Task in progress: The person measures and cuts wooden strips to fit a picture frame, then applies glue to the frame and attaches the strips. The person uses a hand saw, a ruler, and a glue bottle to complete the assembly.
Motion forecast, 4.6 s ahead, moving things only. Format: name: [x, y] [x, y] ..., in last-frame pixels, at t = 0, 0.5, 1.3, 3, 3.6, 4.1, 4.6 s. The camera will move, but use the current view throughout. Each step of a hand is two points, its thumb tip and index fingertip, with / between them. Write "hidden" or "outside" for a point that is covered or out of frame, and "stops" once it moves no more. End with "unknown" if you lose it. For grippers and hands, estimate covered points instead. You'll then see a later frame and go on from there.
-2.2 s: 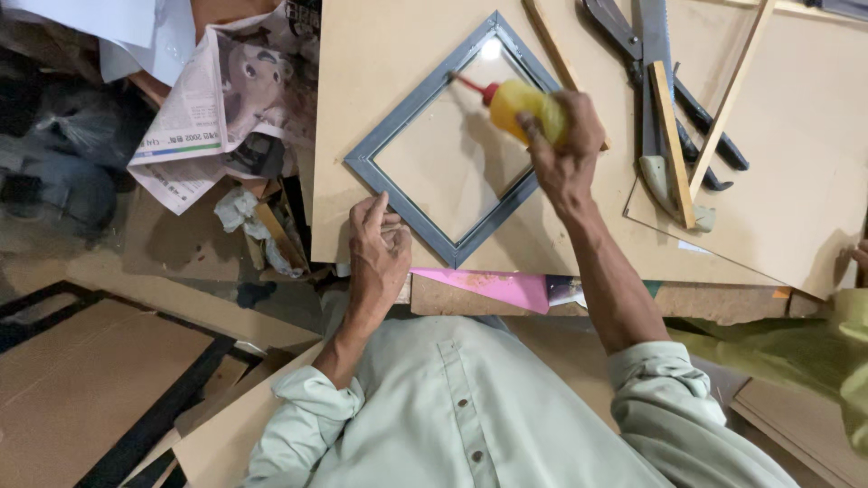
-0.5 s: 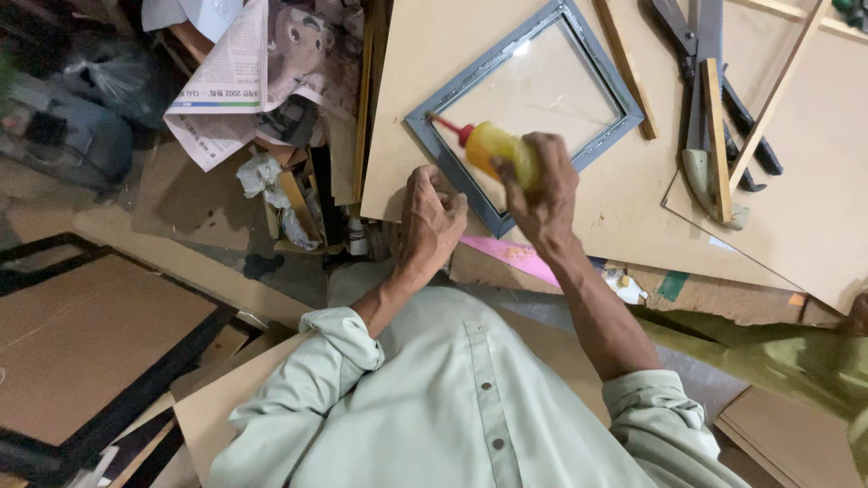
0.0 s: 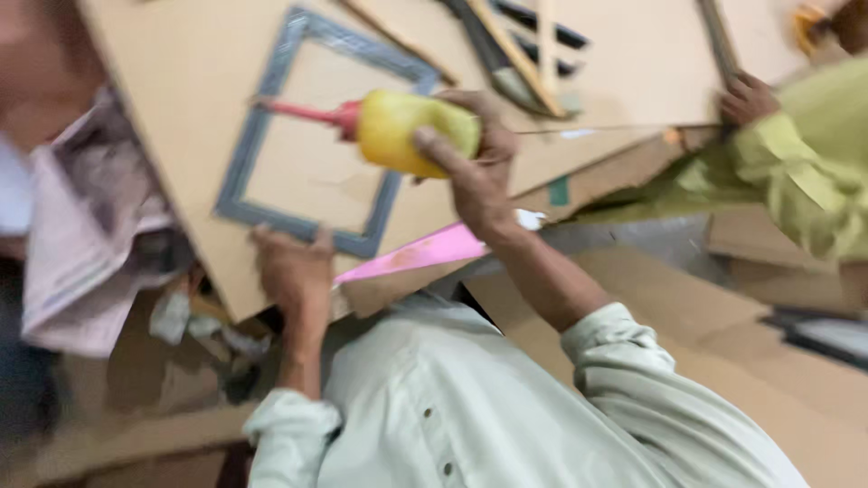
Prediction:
yellow glue bottle with red nozzle: [404, 131] [466, 174] [480, 159] [492, 110] [471, 120] [360, 72] [328, 69]
left hand: [323, 223]/[255, 225] [221, 234]/[180, 191] [481, 193]/[470, 135] [502, 93]/[466, 43] [491, 157]/[452, 125] [360, 271]/[331, 255] [380, 257]/[325, 224]
right hand: [421, 134]/[432, 106] [489, 174]/[486, 158] [514, 161]/[501, 146] unknown

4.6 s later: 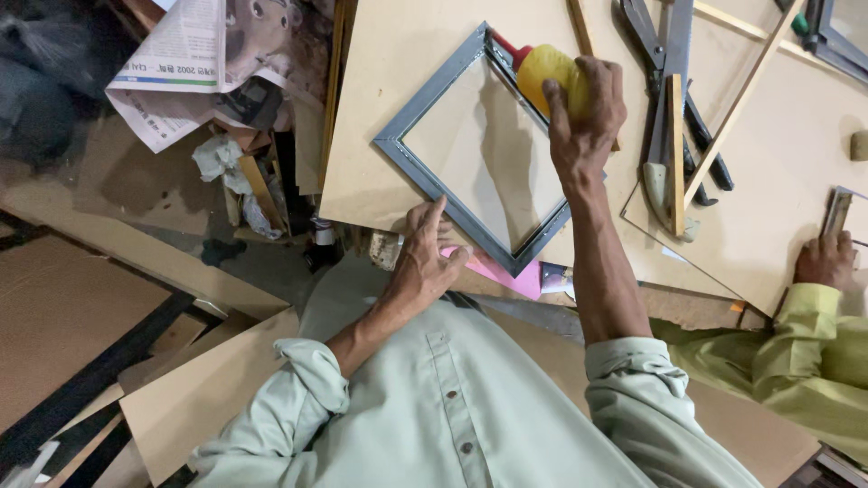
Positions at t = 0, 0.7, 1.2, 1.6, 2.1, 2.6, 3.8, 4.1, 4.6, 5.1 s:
yellow glue bottle with red nozzle: [552, 81] [533, 92] [511, 116] [556, 100] [547, 93] [523, 117] [468, 175] [465, 172] [473, 179] [731, 241]
left hand: [465, 251]/[441, 194] [462, 245]/[438, 194] [464, 243]/[440, 193] [457, 243]/[436, 193] [456, 243]/[435, 194] [456, 240]/[434, 193] [460, 233]/[437, 186] [462, 231]/[441, 190] [460, 240]/[438, 194] [445, 179]/[441, 161]
right hand: [546, 88]/[570, 70] [527, 111]/[550, 89] [504, 129]/[527, 111] [558, 103]/[585, 85] [550, 98]/[575, 82] [530, 113]/[554, 93] [479, 169]/[497, 148] [477, 166]/[495, 143] [474, 187]/[495, 162] [733, 273]/[736, 231]

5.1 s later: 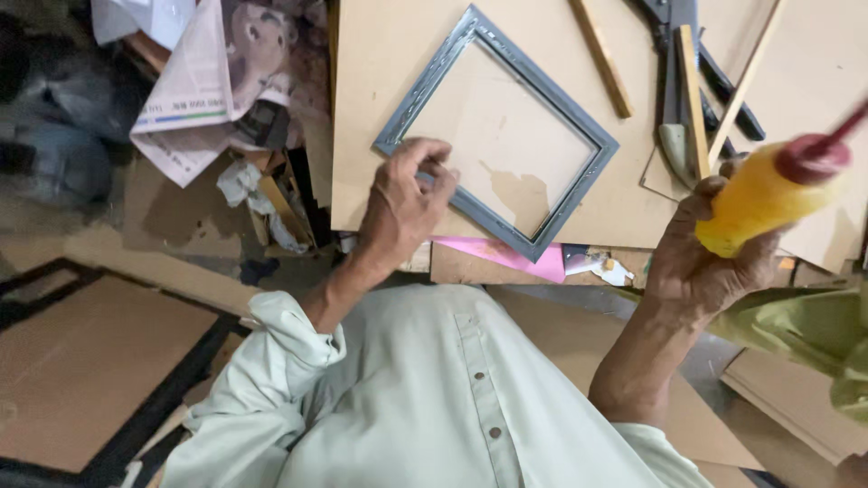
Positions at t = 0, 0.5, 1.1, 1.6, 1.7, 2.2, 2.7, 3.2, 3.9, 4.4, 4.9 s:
yellow glue bottle with red nozzle: [759, 197] [659, 265] [710, 241] [703, 359] [687, 390] [643, 362] [655, 319] [657, 345] [660, 316] stops
thin wooden strip: [598, 52] [598, 52] [592, 40] [617, 56] [652, 102] [601, 230] [604, 235] [584, 218] [601, 240] stops
left hand: [448, 173]/[442, 156] [399, 54]/[393, 47] outside [576, 5]/[574, 3] [570, 62]/[570, 55] [530, 224]/[546, 211] [527, 237]/[535, 221] [512, 218]/[516, 195] [521, 238]/[530, 227] stops
right hand: [764, 231]/[765, 185] [679, 279]/[648, 242] [728, 260]/[700, 222] [715, 380]/[693, 338] [699, 412]/[684, 370] [650, 373]/[661, 377] [657, 319]/[671, 328] [676, 352]/[674, 344] [656, 315]/[676, 322] [652, 307]/[673, 314] [652, 310]/[669, 316]

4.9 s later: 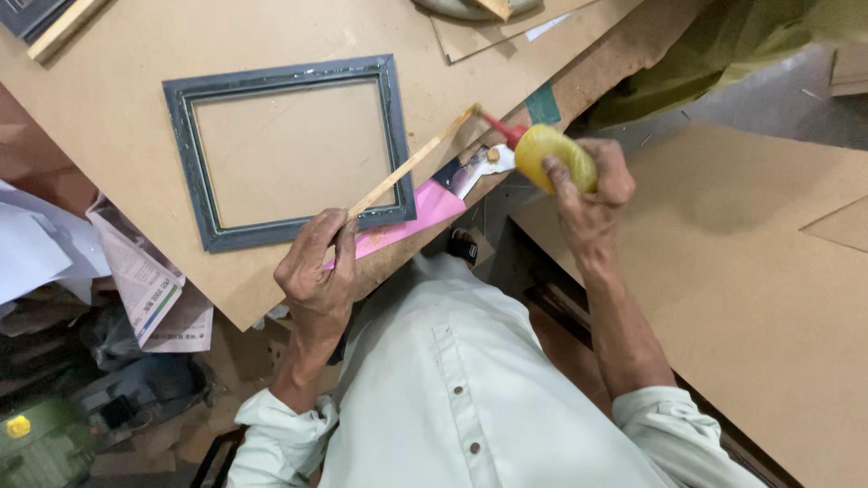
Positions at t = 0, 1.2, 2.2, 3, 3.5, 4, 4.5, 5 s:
yellow glue bottle with red nozzle: [553, 159] [514, 205] [484, 254] [504, 223] [536, 179] [668, 155] [563, 119] [451, 64]
thin wooden strip: [412, 160] [407, 159] [398, 166] [402, 167] [405, 165] [402, 161] [352, 132] [321, 55]
left hand: [349, 225]/[338, 213] [354, 220]/[342, 209] [355, 217]/[324, 196] [358, 220]/[322, 204] [353, 221]/[318, 204] [346, 218]/[311, 204] [263, 231]/[217, 231] [257, 210]/[234, 204]
right hand: [548, 161]/[568, 152] [511, 213]/[529, 199] [473, 261]/[495, 242] [502, 224]/[522, 212] [522, 200]/[546, 190] [676, 151]/[689, 136] [567, 147]/[556, 110] [442, 103]/[476, 49]

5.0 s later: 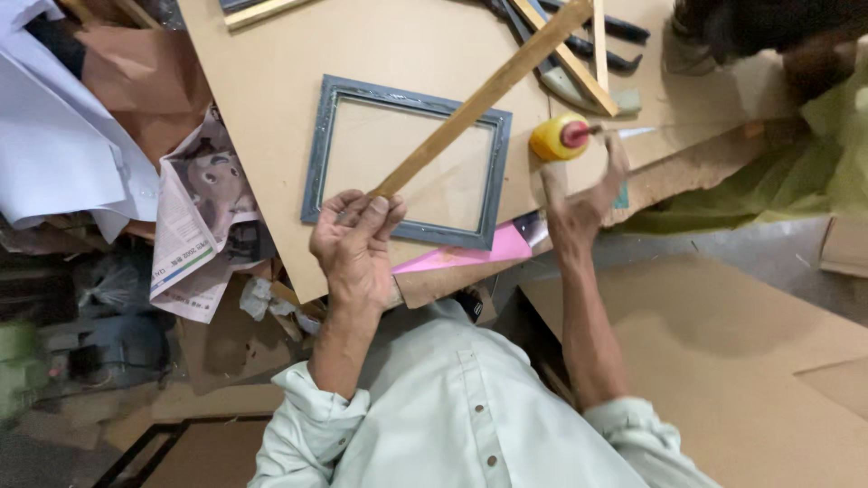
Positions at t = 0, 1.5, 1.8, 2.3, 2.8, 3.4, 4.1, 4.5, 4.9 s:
thin wooden strip: [477, 103] [401, 102] [409, 105] [415, 109] [418, 110] [423, 114] [426, 109] stops
left hand: [377, 201]/[355, 191] [326, 94]/[340, 79] [347, 101]/[344, 92] [332, 102]/[329, 78] [359, 117]/[368, 91] [383, 114]/[387, 106] [417, 140]/[413, 102] [416, 131]/[414, 97] [446, 85]/[459, 63]
right hand: [541, 167]/[588, 136] [450, 114]/[435, 107] [451, 116]/[436, 108] [456, 125]/[437, 105] [443, 129]/[438, 106] [442, 132]/[441, 105] [444, 125]/[432, 102] [446, 127]/[432, 100] [514, 170]/[571, 150]

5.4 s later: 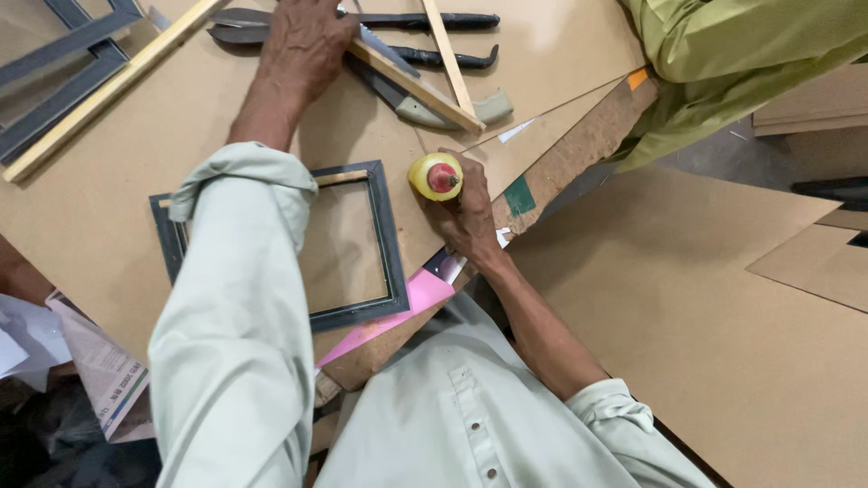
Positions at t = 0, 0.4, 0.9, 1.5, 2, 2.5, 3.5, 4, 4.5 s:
yellow glue bottle with red nozzle: [435, 178] [437, 181] [437, 181] [437, 181] [437, 181] [572, 184] [509, 261] [509, 277] [500, 327]
thin wooden strip: [407, 84] [403, 100] [481, 294] [555, 336] [484, 328] [406, 294] [406, 309] [403, 309] [399, 313]
left hand: [336, 31]/[347, 28] [282, 77]/[290, 82] [368, 308]/[366, 295] [469, 363]/[480, 354] [421, 379]/[420, 370] [385, 361]/[382, 353] [379, 377]/[364, 373] [374, 377]/[360, 371] [373, 374]/[357, 369]
right hand: [429, 203]/[453, 157] [528, 140]/[566, 100] [614, 279]/[608, 268] [664, 287]/[646, 303] [526, 217]/[555, 156] [564, 185]/[587, 136] [506, 241]/[514, 224] [503, 252]/[508, 234] [504, 299]/[505, 280]

